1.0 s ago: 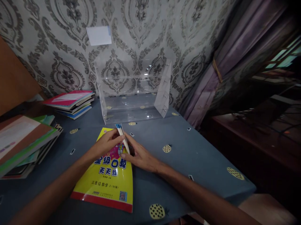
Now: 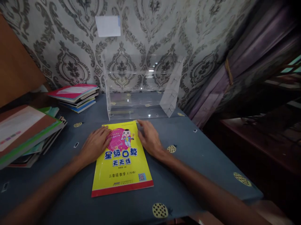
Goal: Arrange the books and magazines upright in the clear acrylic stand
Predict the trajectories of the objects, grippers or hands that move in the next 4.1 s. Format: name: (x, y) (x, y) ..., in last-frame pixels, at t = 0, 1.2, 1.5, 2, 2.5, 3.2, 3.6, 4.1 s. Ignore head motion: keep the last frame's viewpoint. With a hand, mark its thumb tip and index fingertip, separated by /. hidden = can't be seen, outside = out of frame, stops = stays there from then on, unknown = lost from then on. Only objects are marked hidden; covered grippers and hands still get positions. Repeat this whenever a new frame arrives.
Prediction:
left hand: (111, 137)/(112, 133) (126, 154)/(132, 147) (139, 186)/(148, 179) (143, 183)/(142, 179) (139, 181)/(141, 181) (113, 140)/(114, 133) (112, 139)/(111, 132) (110, 136)/(107, 129)
right hand: (135, 132)/(132, 122) (128, 131)/(128, 124) (128, 131)/(127, 124) (127, 130)/(127, 124) (128, 131)/(127, 124) (114, 138)/(112, 130) (129, 131)/(129, 125) (125, 134)/(124, 130)

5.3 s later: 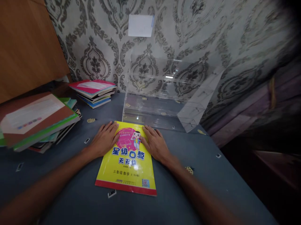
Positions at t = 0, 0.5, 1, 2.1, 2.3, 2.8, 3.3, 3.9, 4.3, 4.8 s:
yellow math workbook: (129, 154) (128, 152) (130, 153) (121, 155) (120, 156) (120, 156) (124, 156) (129, 154) (125, 153) (125, 154)
left hand: (119, 134)/(119, 126) (118, 134)/(119, 127) (118, 134)/(118, 127) (133, 133)/(134, 141) (131, 138)/(133, 141) (127, 140)/(130, 142) (126, 141)/(133, 141) (126, 143)/(130, 139) (123, 145)/(126, 134) (122, 144)/(124, 139)
right hand: (141, 136)/(141, 128) (140, 136)/(141, 128) (142, 142)/(141, 136) (130, 149)/(130, 132) (129, 150)/(131, 133) (134, 148)/(131, 134) (140, 144)/(132, 136) (147, 140)/(146, 133) (139, 146)/(136, 138) (108, 131)/(102, 126)

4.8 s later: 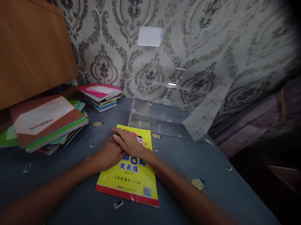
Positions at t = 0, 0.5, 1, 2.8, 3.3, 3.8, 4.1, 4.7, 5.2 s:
yellow math workbook: (131, 161) (130, 161) (130, 159) (130, 158) (135, 155) (134, 157) (135, 155) (129, 158) (125, 161)
left hand: (128, 150)/(130, 145) (129, 149)/(131, 140) (126, 171)/(128, 166) (126, 138)/(129, 138) (125, 140)/(129, 138) (126, 140)/(129, 137) (126, 140)/(128, 137) (125, 142)/(130, 140) (143, 138)/(137, 146)
right hand: (115, 136)/(109, 131) (139, 139)/(135, 134) (138, 140)/(135, 134) (143, 169)/(136, 163) unknown

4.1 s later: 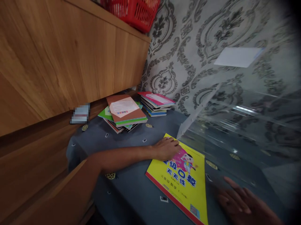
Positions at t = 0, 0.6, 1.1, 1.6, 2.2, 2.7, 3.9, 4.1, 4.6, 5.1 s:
yellow math workbook: (182, 171) (175, 170) (182, 169) (185, 171) (189, 172) (187, 169) (204, 164) (205, 168) (206, 170) (207, 169)
left hand: (175, 152)/(177, 150) (175, 153)/(179, 153) (209, 159)/(195, 163) (201, 161)/(197, 164) (200, 158)/(192, 166) (179, 139)/(171, 135) (186, 157)/(190, 155) (187, 163)/(193, 162) (190, 168)/(200, 168) (188, 165)/(197, 164)
right hand: (240, 182)/(224, 178) (225, 187)/(215, 181) (205, 181)/(199, 162) (219, 178)/(200, 164) (221, 177)/(202, 168) (219, 180)/(205, 167) (238, 185)/(222, 167) (240, 187)/(222, 169) (245, 184)/(220, 172) (250, 184)/(220, 171)

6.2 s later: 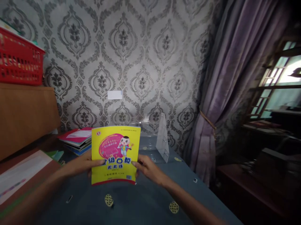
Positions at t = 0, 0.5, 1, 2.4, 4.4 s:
yellow math workbook: (115, 157) (131, 91) (130, 95) (126, 102) (126, 102)
left hand: (106, 161)/(109, 161) (119, 102)/(119, 97) (121, 103)/(120, 99) (116, 108)/(117, 105) (116, 110)/(115, 110)
right hand: (130, 163)/(124, 161) (141, 101)/(140, 100) (138, 103)/(138, 102) (135, 111)/(135, 112) (137, 112)/(136, 113)

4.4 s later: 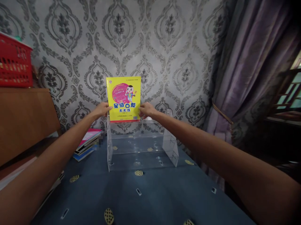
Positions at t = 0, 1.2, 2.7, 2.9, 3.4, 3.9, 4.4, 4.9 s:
brown book with pale pink panel: (16, 175) (16, 175) (16, 175) (16, 175) (16, 175) outside outside outside
left hand: (114, 109)/(113, 110) (112, 108)/(112, 108) (114, 111)/(115, 108) (106, 118)/(107, 112) (67, 180)/(67, 161) (35, 205)/(25, 183) (9, 224)/(29, 197) outside/(89, 215)
right hand: (138, 110)/(137, 112) (141, 109)/(138, 108) (143, 111)/(139, 111) (146, 113)/(144, 107) (125, 178)/(120, 180) (120, 188)/(117, 192) (109, 201)/(106, 204) (75, 218)/(77, 219)

